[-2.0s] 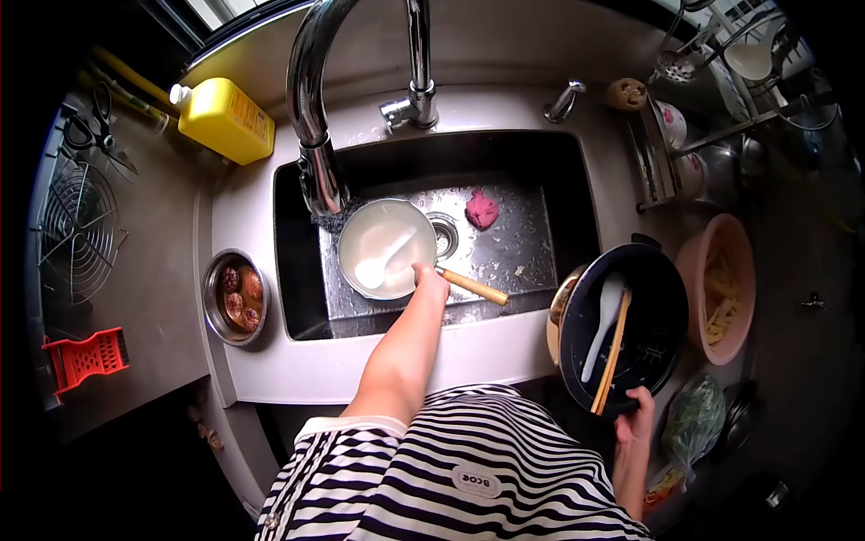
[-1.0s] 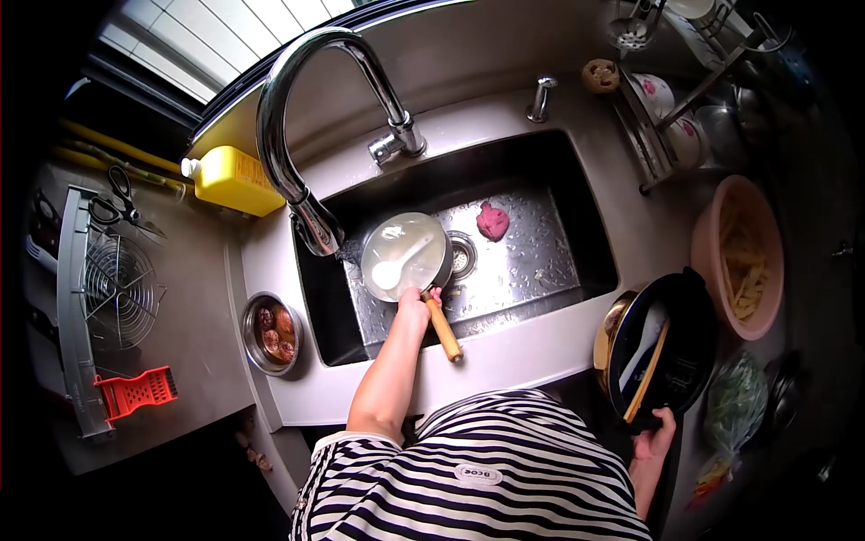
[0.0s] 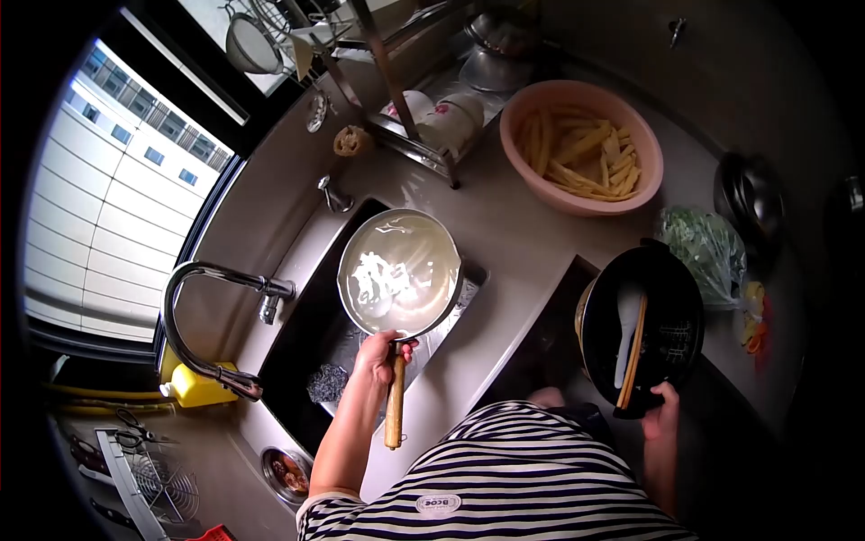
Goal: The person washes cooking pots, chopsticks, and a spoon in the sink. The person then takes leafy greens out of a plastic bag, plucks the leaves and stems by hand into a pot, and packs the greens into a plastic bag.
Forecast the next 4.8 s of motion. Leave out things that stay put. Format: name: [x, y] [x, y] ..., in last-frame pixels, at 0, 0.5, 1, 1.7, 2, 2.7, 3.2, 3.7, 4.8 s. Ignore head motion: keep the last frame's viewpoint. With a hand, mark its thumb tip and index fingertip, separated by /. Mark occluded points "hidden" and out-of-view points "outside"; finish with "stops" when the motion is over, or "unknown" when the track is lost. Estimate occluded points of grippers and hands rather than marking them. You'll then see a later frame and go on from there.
metal saucepan with wooden handle: [399, 273] [479, 229] [486, 221] stops
black and gold rice cooker pot: [641, 329] [673, 341] [677, 327] [378, 363] [343, 366] [346, 342] [336, 344] [316, 350] [357, 376]
white rice paddle: [627, 329] [659, 336] [662, 324] [372, 370] [338, 373] [343, 352] [370, 375] hidden [316, 393]
pair of wooden chopsticks: [632, 352] [662, 359] [676, 351] [404, 383] [356, 376] [354, 372] [370, 372] hidden [329, 405]
left hand: [397, 333]/[405, 336] [479, 281]/[490, 285] [506, 260]/[503, 265] [333, 392]/[341, 389] [284, 415]/[277, 411] [351, 356]/[352, 354] [343, 359]/[353, 361] [315, 349]/[312, 333] [317, 392]/[324, 395]
right hand: [654, 387]/[656, 385] [679, 397]/[678, 392] [700, 387]/[692, 371] [443, 394]/[432, 386] [381, 370]/[384, 361] [368, 329]/[372, 316] [357, 334]/[355, 302] [352, 352]/[308, 344] [380, 377]/[392, 368]

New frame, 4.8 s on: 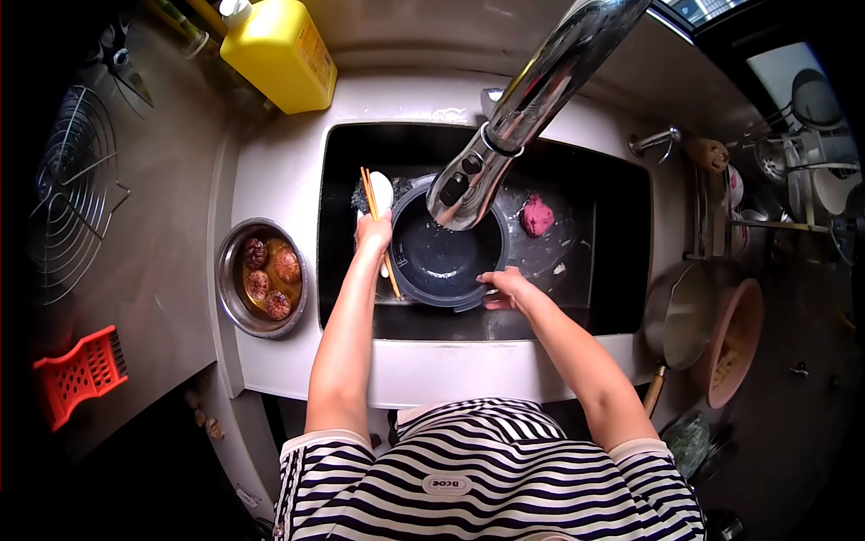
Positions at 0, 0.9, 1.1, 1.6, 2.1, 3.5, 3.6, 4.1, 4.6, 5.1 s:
white rice paddle: [380, 206] [460, 236] [453, 240] [459, 247] [459, 249] [468, 240] [465, 241] [470, 241] [701, 263] hidden
pair of wooden chopsticks: [380, 233] [459, 261] [460, 267] [492, 263] [493, 273] [492, 255] [492, 258] [504, 263] [712, 281] [776, 387]
left hand: [387, 209]/[383, 215] [453, 218]/[466, 218] [451, 217]/[448, 212] [419, 204]/[430, 202] [429, 207]/[432, 217] [453, 205]/[452, 191] [435, 192]/[438, 186] [469, 214]/[461, 210] [437, 209]/[438, 212] [482, 263]/[477, 253]
right hand: [478, 278]/[486, 277] [455, 275]/[466, 243] [464, 286]/[464, 263] [479, 274]/[469, 268] [486, 282]/[461, 280] [489, 272]/[463, 263] [488, 277]/[463, 268] [497, 281]/[473, 276] [684, 322]/[673, 303] [756, 390]/[753, 382]

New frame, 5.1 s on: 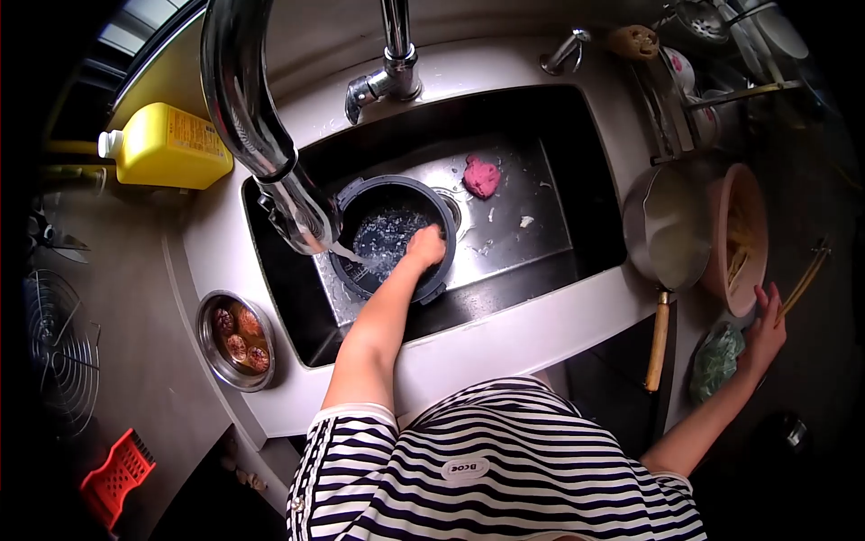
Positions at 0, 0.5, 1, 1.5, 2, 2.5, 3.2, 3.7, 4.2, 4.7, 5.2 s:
black and gold rice cooker pot: [392, 239] [394, 242] [393, 241] [430, 246] [462, 227] [392, 227] [383, 247] stops
pair of wooden chopsticks: [800, 287] [648, 234] [605, 239] [584, 245] [602, 236] [559, 226] [398, 268] [386, 251] [365, 239] [382, 251] [751, 262]
left hand: [442, 245]/[435, 235] [434, 266]/[428, 257] [434, 275]/[431, 275] [438, 272]/[435, 263] [409, 215]/[425, 212] [420, 281]/[412, 276] [345, 203]/[361, 214] [349, 205]/[374, 216] [300, 188]/[340, 196] [317, 204]/[317, 232] [386, 190]/[386, 214]
right hand: [777, 296]/[772, 286] [611, 286]/[601, 268] [584, 286]/[575, 274] [575, 293]/[566, 281] [581, 281]/[575, 267] [547, 278]/[538, 265] [401, 290]/[412, 309] [405, 275]/[403, 295] [400, 269]/[399, 266] [395, 264]/[396, 260] [764, 253]/[766, 252]

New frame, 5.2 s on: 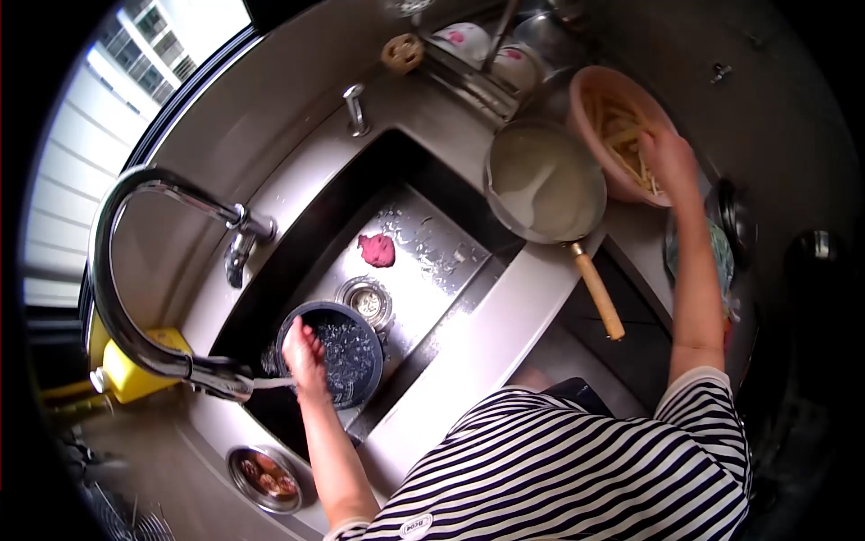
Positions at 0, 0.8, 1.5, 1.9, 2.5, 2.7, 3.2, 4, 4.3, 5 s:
pink dishcloth: [376, 250] [399, 254] [276, 345] [312, 337] [348, 311] [354, 302] [349, 325] [388, 232] [379, 127] [390, 161]
left hand: [295, 317]/[304, 334] [404, 253]/[399, 246] [265, 364]/[275, 338] [288, 340]/[311, 312] [344, 297]/[369, 281] [346, 295]/[371, 283] [388, 288]/[385, 288] [389, 203]/[393, 188] [436, 123]/[422, 107] [475, 104]/[480, 95]
right hand: [643, 134]/[648, 130] [542, 325]/[533, 310] [276, 392]/[280, 381] [298, 350]/[316, 346] [340, 315]/[356, 319] [349, 306]/[359, 311] [349, 358]/[345, 355] [432, 289]/[429, 269] [568, 371]/[561, 359] [724, 338]/[739, 333]

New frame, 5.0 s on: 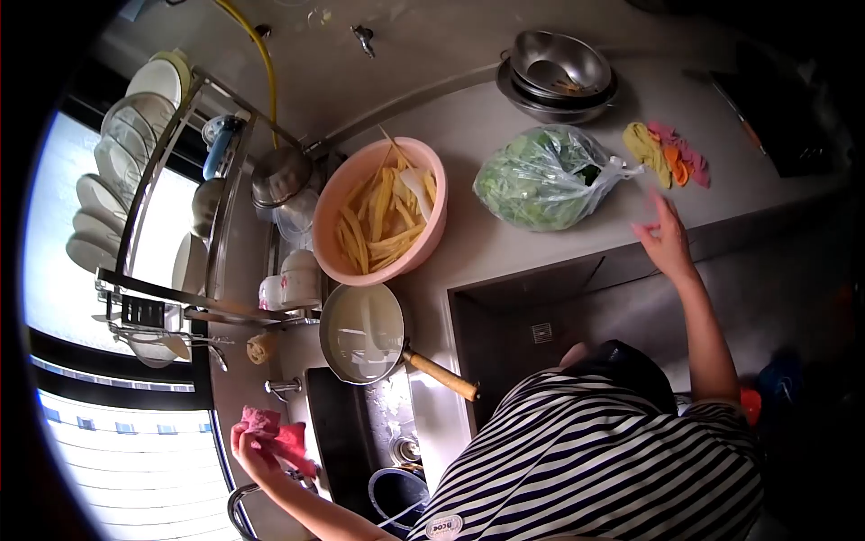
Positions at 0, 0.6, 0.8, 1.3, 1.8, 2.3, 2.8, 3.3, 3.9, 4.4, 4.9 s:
pink dishcloth: [277, 440] [471, 215] [478, 188] stops
translucent plastic bag: [547, 179] [580, 179] [608, 183] [572, 174] [460, 473] [424, 474] [407, 471] [386, 459] [353, 448] [316, 449] [281, 455]
bunch of leafy greens: [541, 180] [574, 182] [603, 187] [571, 183] [449, 482] [435, 463] [424, 456] [398, 437] [367, 431] [337, 435] [365, 465]
left hand: [247, 432]/[246, 425] [466, 183]/[469, 175] [488, 188]/[486, 167] [496, 286]/[483, 276] [417, 492]/[412, 455] [408, 534]/[419, 514] [385, 513]/[404, 497] [383, 507]/[380, 506] [316, 478]/[321, 486] [267, 475]/[274, 483] [227, 484]/[235, 488]
right hand: [635, 222]/[650, 186] [656, 144]/[653, 148] [675, 146]/[671, 148] [611, 124]/[605, 126] outside [377, 457]/[367, 451] [451, 502]/[457, 482] [410, 465]/[424, 464] [317, 421]/[334, 418] [276, 416]/[291, 412] [236, 430]/[252, 426]

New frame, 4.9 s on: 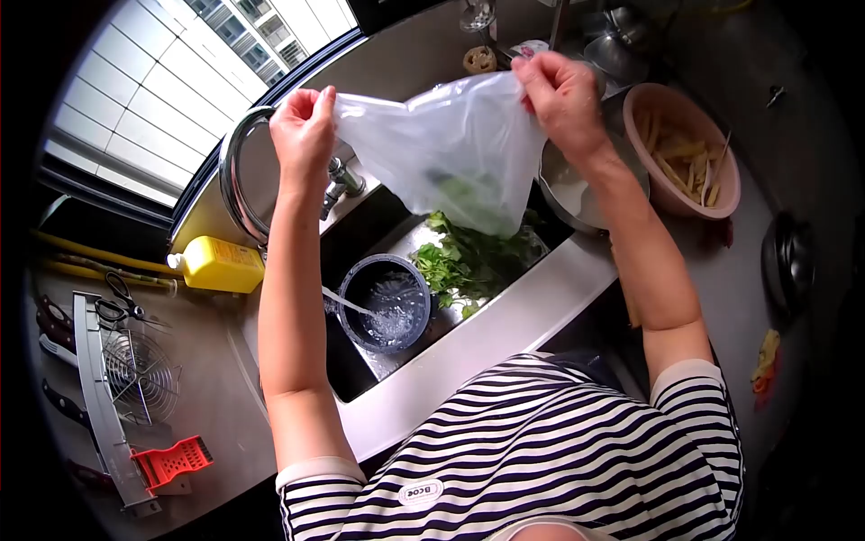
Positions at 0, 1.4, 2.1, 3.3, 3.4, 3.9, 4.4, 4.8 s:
translucent plastic bag: [446, 146] [764, 230] [756, 304] stops
bunch of leafy greens: [469, 254] [490, 237] [483, 240] [483, 242] [482, 243] [477, 237] [470, 235] [470, 237]
left hand: [332, 85]/[330, 101] [397, 263]/[399, 257] [469, 273]/[484, 213] [457, 264]/[444, 260] [465, 267]/[449, 264] [499, 277]/[490, 269] [496, 294]/[496, 285] [451, 283]/[444, 277]
right hand: [508, 69]/[522, 93] [780, 301]/[779, 289] [757, 327]/[752, 315] [638, 281]/[633, 251] [644, 277]/[637, 249] [645, 271]/[642, 244] [455, 269]/[458, 216] [477, 271]/[470, 226]

